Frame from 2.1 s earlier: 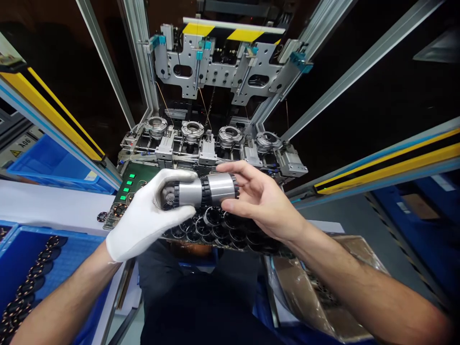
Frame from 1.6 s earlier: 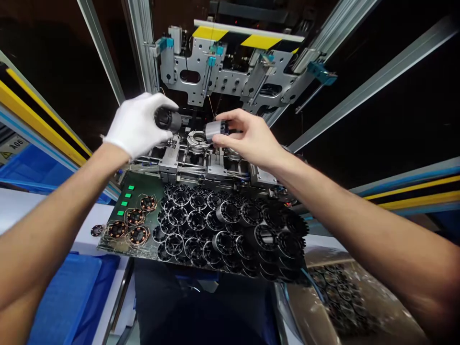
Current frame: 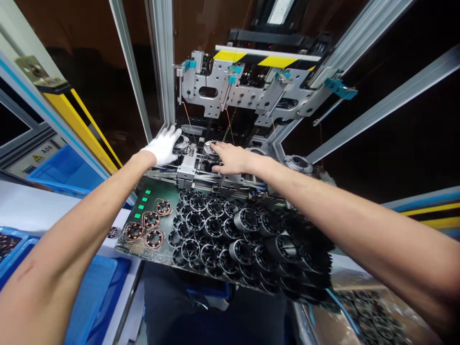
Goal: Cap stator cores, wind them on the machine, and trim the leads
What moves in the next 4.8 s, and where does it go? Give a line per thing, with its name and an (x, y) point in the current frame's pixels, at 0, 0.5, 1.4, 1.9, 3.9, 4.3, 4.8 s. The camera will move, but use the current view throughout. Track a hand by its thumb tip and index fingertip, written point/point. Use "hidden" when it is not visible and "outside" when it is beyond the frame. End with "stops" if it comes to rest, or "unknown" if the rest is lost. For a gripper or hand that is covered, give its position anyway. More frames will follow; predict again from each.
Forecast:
unwound steel stator core with black caps: hidden hidden (237, 160) (248, 137) (305, 139) (267, 138) (268, 141)
unwound steel stator core with black caps: hidden hidden (305, 173) (323, 162) (385, 147) (322, 148) (313, 150)
left hand: (175, 156)/(179, 129) (197, 236)/(192, 234) (249, 174)/(237, 155) (257, 151)/(245, 120) (305, 157)/(309, 131) (263, 151)/(266, 133) unknown
right hand: (213, 167)/(208, 144) (213, 234)/(213, 238) (288, 179)/(290, 167) (307, 172)/(308, 151) (355, 163)/(365, 137) (306, 159)/(314, 144) (309, 161)/(310, 147)

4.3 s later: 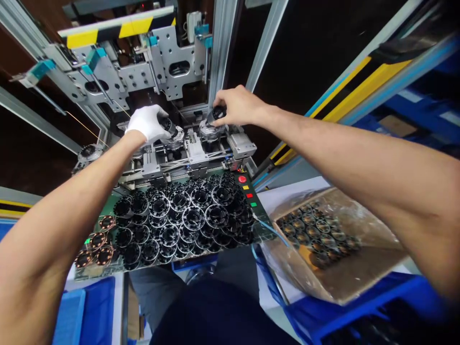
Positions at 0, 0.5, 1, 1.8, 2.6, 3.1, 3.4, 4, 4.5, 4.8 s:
unwound steel stator core with black caps: (167, 125) (172, 126) (176, 128) (173, 137) (173, 137) (173, 137) (173, 137) (173, 137) hidden hidden
unwound steel stator core with black caps: (217, 114) (213, 117) (213, 122) (211, 131) (211, 131) (211, 131) (211, 131) (211, 131) hidden hidden
copper-wound stator with loose leads: (83, 259) (83, 259) (83, 259) (83, 259) (83, 259) (90, 271) (81, 261) (138, 330) (165, 333) (182, 335)

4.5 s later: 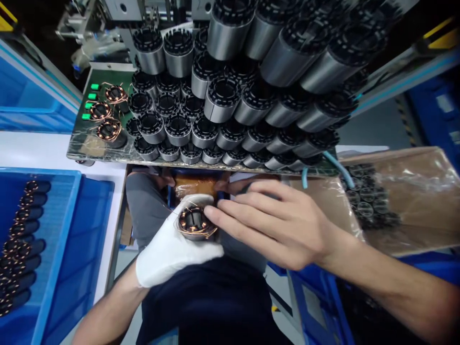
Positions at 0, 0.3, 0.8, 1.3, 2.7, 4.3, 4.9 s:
copper-wound stator with loose leads: (170, 220) (192, 226) (160, 194) (202, 209) (199, 230) (214, 228) (228, 250)
right hand: (229, 222)/(202, 225) (233, 240)/(228, 248) (228, 268)/(218, 273) (218, 233)/(234, 256) (209, 211)/(207, 220) (235, 233)/(253, 245) (252, 244)/(260, 243)

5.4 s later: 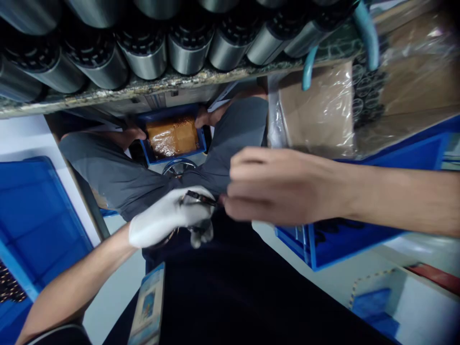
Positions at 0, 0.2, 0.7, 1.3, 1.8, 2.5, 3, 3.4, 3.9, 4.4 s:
copper-wound stator with loose leads: (198, 206) (194, 192) (188, 196) (103, 226) outside outside stops
copper-wound stator with loose leads: outside outside outside outside outside (140, 215) (132, 212) (50, 197) (136, 181) (131, 179)
left hand: (209, 211)/(208, 207) (207, 203)/(203, 198) (195, 207)/(204, 206) (124, 233)/(121, 207) outside (170, 286)/(147, 161) (165, 217)/(137, 164) (42, 188)/(93, 180) (113, 183)/(157, 165) (136, 169)/(147, 161)
right hand: (224, 201)/(246, 211) (227, 227)/(242, 209) (221, 230)/(231, 218) (27, 195)/(17, 175) unknown

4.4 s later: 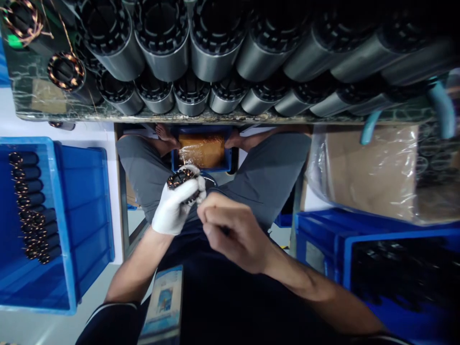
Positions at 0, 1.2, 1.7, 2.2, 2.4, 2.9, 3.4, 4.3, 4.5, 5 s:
copper-wound stator with loose leads: (184, 186) (200, 211) (210, 232) (231, 212) (230, 233) (237, 233) (222, 230) (28, 206) (24, 141) (31, 73)
copper-wound stator with loose leads: (24, 21) hidden hidden hidden hidden hidden hidden (24, 50) outside (206, 207)
left hand: (199, 180)/(198, 173) (213, 213)/(212, 199) (222, 229)/(222, 214) unknown
right hand: (204, 229)/(226, 242) (234, 197)/(223, 200) (225, 219)/(242, 229) (243, 212)/(263, 224) (243, 234)/(272, 250) (247, 244)/(275, 254) (250, 254)/(269, 248) outside/(18, 60) outside (212, 216)/(207, 222)

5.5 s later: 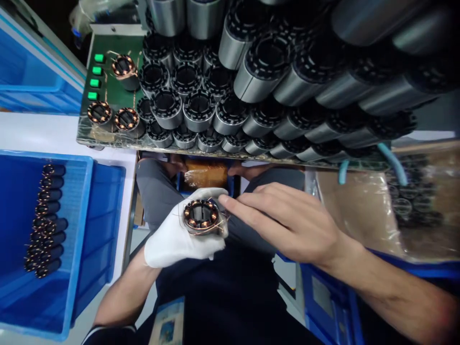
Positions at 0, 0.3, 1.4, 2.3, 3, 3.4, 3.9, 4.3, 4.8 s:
copper-wound stator with loose leads: (201, 216) (207, 216) (219, 207) (227, 235) (213, 228) (218, 248) (242, 225) (241, 233) (236, 248)
left hand: (226, 244)/(224, 191) (253, 243)/(226, 215) (226, 197)/(229, 205) (248, 238)/(236, 211) (214, 224)/(216, 217) (231, 250)/(232, 236) unknown
right hand: (245, 211)/(218, 206) (268, 238)/(269, 256) (247, 237)/(265, 253) (232, 212)/(237, 221) (243, 217)/(225, 197) (237, 236)/(255, 247) (255, 229)/(268, 242) (272, 243)/(279, 238) (262, 239)/(284, 259)

